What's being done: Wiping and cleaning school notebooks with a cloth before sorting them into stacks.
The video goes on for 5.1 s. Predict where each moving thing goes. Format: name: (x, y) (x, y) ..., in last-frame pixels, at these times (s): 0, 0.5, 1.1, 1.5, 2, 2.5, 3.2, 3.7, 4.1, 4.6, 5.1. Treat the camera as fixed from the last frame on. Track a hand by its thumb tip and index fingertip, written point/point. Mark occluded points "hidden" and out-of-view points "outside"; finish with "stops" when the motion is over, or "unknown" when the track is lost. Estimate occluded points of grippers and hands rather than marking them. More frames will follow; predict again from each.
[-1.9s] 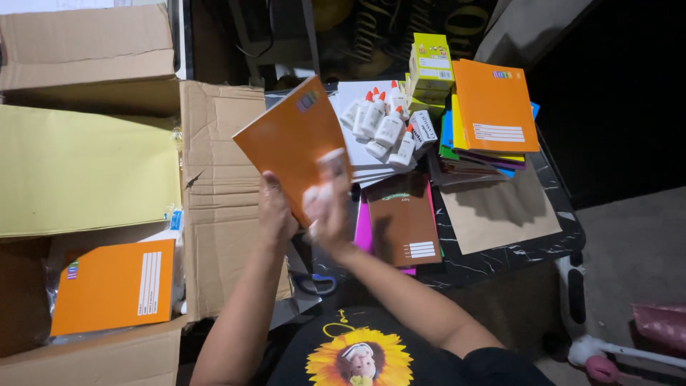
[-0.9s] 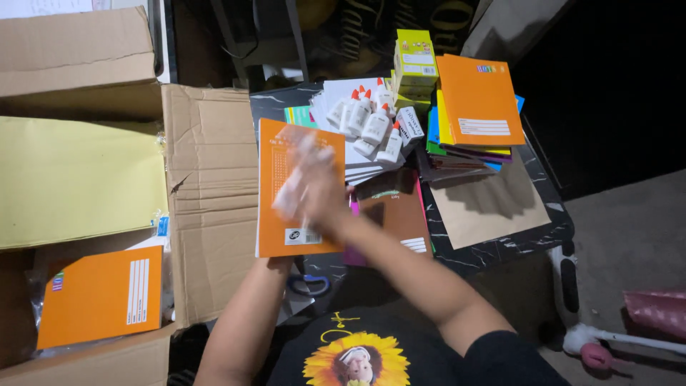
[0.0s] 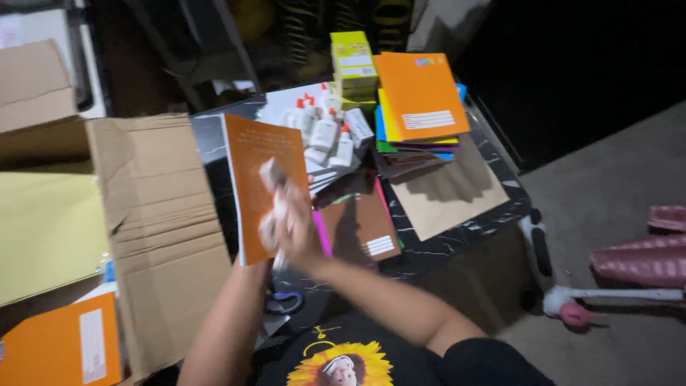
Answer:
orange notebook: (266, 187) (416, 112) (413, 105) (436, 99) stops
orange notebook: (54, 348) (54, 348) (54, 348) (54, 348) (54, 348) (77, 372) (90, 355) (40, 362) (117, 267) (305, 214) (344, 205)
white cloth: (274, 209) (469, 140) (453, 110) (427, 126) (221, 234) (27, 338) (98, 316) (89, 319) (196, 226) (320, 176) (313, 180)
left hand: (283, 180)/(299, 170) (404, 115)/(389, 94) (406, 125)/(400, 106) (301, 179)/(287, 157) (74, 309)/(61, 304) outside outside outside (93, 314)/(73, 288) (294, 225)/(290, 206) (321, 218)/(314, 197)
right hand: (281, 219)/(282, 193) (463, 115)/(462, 96) (458, 97)/(454, 91) (435, 123)/(435, 110) (223, 224)/(214, 216) (27, 338)/(26, 334) (79, 321)/(82, 322) (54, 327)/(62, 326) (176, 215)/(174, 206) (322, 181)/(320, 157) (306, 215)/(300, 183)

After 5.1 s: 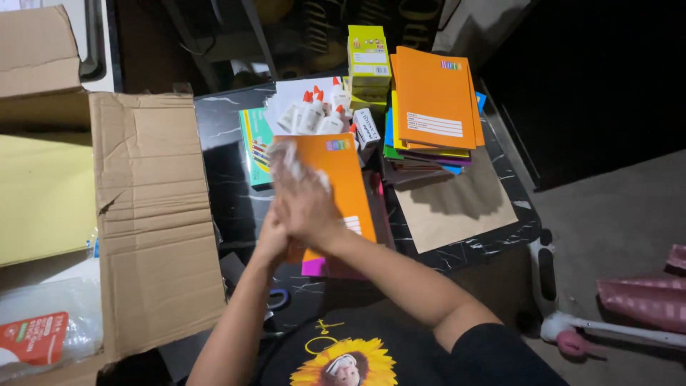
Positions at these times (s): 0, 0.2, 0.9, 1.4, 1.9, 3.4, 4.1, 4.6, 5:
orange notebook: (325, 195) (321, 206) (273, 190) (263, 189) (259, 179) (232, 173) (224, 158) (248, 177) (254, 186)
white cloth: (289, 166) (319, 156) (244, 158) (233, 178) (216, 182) (296, 200) (267, 222) (266, 181) (242, 172)
left hand: (298, 206)/(295, 184) (295, 215)/(291, 193) (225, 203)/(242, 186) (210, 201)/(232, 177) (204, 192)/(228, 173) (191, 188)/(215, 171) (235, 189)/(219, 155) (242, 195)/(260, 183) (256, 186)/(266, 165)
right hand: (279, 201)/(276, 168) (304, 160)/(312, 132) (245, 164)/(238, 146) (236, 185)/(229, 173) (219, 187)/(219, 158) (279, 191)/(275, 177) (263, 220)/(266, 206) (265, 180)/(277, 148) (236, 187)/(231, 150)

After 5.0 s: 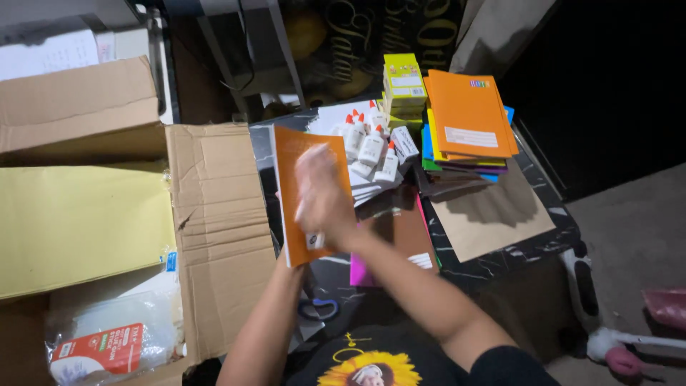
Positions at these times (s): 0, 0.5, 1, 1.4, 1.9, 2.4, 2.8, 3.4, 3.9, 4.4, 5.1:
orange notebook: (312, 195) (307, 194) (319, 186) (296, 183) (313, 184) (319, 183) (318, 184) (301, 177) (301, 188) (311, 194) (421, 139)
white cloth: (311, 180) (288, 201) (312, 179) (289, 213) (297, 184) (285, 205) (273, 201) (295, 185) (316, 187) (325, 208) (467, 218)
left hand: (319, 194)/(325, 175) (290, 209)/(292, 174) (300, 196)/(301, 178) (287, 201)/(290, 178) (299, 190)/(292, 162) (299, 199)/(292, 175) (316, 198)/(319, 177) (287, 235)/(295, 211) (287, 208)/(295, 186) (315, 214)/(331, 197) (400, 199)/(392, 171)
right hand: (305, 194)/(302, 161) (287, 225)/(279, 192) (305, 178)/(301, 149) (290, 223)/(283, 192) (293, 192)/(284, 159) (285, 213)/(274, 181) (280, 204)/(267, 178) (291, 195)/(283, 165) (315, 168)/(319, 137) (323, 177)/(324, 149) (463, 187)/(473, 186)

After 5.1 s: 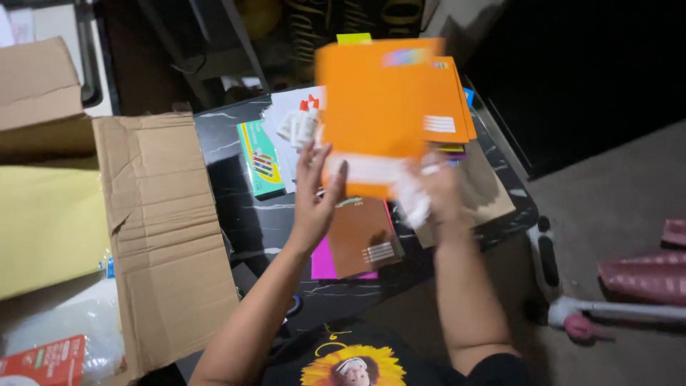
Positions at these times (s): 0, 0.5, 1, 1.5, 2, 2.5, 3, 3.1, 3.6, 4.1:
orange notebook: (375, 118) (436, 100) stops
white cloth: (412, 196) (476, 153) (111, 260) outside outside outside (275, 227) (324, 195) (345, 186) (366, 177)
clear bag of glue gun sticks: (54, 348) (54, 348) (54, 348) (47, 368) (68, 366) (29, 301) (248, 182) (263, 183) (319, 148) (306, 194)
left hand: (337, 179)/(328, 150) (255, 205)/(245, 184) (63, 304)/(36, 294) outside (30, 375)/(38, 365) outside (195, 207)/(225, 183) (216, 200)/(238, 177) (314, 196)/(310, 164) (301, 238)/(322, 229)
right hand: (406, 165)/(417, 164) (467, 126)/(471, 128) (181, 191)/(178, 179) (45, 324)/(39, 321) (64, 364)/(75, 348) (26, 315)/(24, 310) (291, 190)/(277, 177) (333, 165)/(324, 160) (340, 156)/(326, 150) (328, 163)/(317, 161)

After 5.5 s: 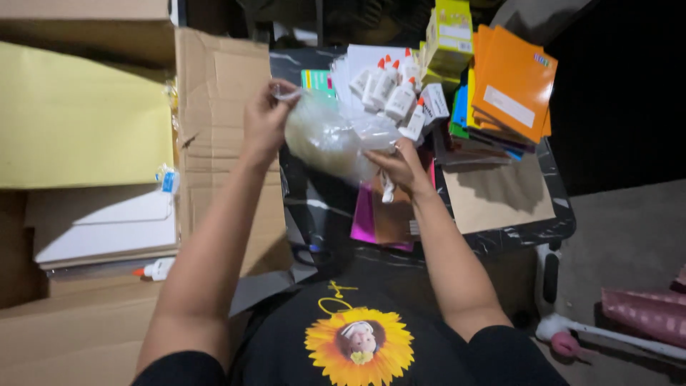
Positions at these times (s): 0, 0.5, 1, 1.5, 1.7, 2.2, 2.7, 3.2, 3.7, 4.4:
white cloth: (387, 188) (380, 215) (291, 193) (330, 200) stops
clear bag of glue gun sticks: (332, 137) (325, 135) (330, 142) (344, 147) (346, 151) (335, 148) (345, 183) (345, 182) (358, 176) (330, 149)
blue-handled scissors: (316, 250) (316, 250) (316, 250) (302, 245) (330, 226) (432, 174) (435, 102) (370, 121) (421, 115) (397, 118)
left hand: (297, 97)/(295, 93) (292, 89)/(294, 82) (296, 119)/(300, 110) (319, 135)/(320, 128) (313, 139)/(315, 132) (302, 112)/(305, 104) (364, 173)/(352, 160) (367, 149)/(359, 129) (359, 172)/(357, 148) (319, 119)/(318, 113)
right hand: (367, 155)/(366, 147) (365, 187)/(367, 183) (296, 193)/(297, 181) (310, 264)/(309, 250) (338, 254)/(342, 240) (429, 222)/(425, 217) (404, 130)/(399, 125) (372, 143)/(359, 140) (402, 155)/(400, 126) (365, 142)/(375, 136)

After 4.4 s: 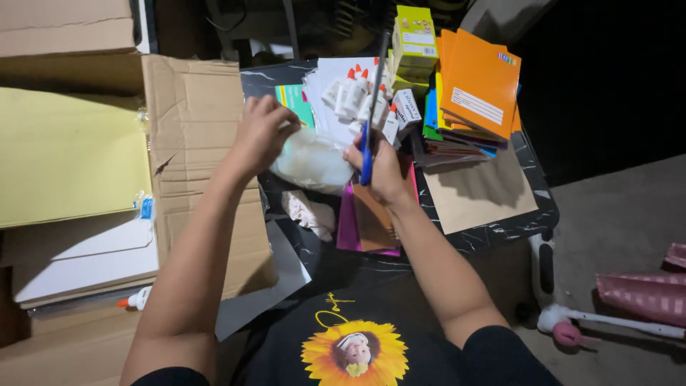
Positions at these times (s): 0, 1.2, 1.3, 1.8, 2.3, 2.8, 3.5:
blue-handled scissors: (370, 127) (379, 158) (378, 160) (373, 154) (380, 156) (394, 156) (385, 150)
left hand: (297, 132)/(295, 126) (344, 142)/(343, 142) (344, 142)/(342, 142) (346, 140)/(344, 138) (348, 145)/(345, 139) (359, 140)/(356, 140) (361, 145)/(356, 141)
right hand: (345, 151)/(354, 144) (377, 200)/(402, 159) (378, 204)/(400, 161) (367, 198)/(399, 150) (381, 203)/(401, 156) (389, 206)/(423, 157) (379, 200)/(415, 152)

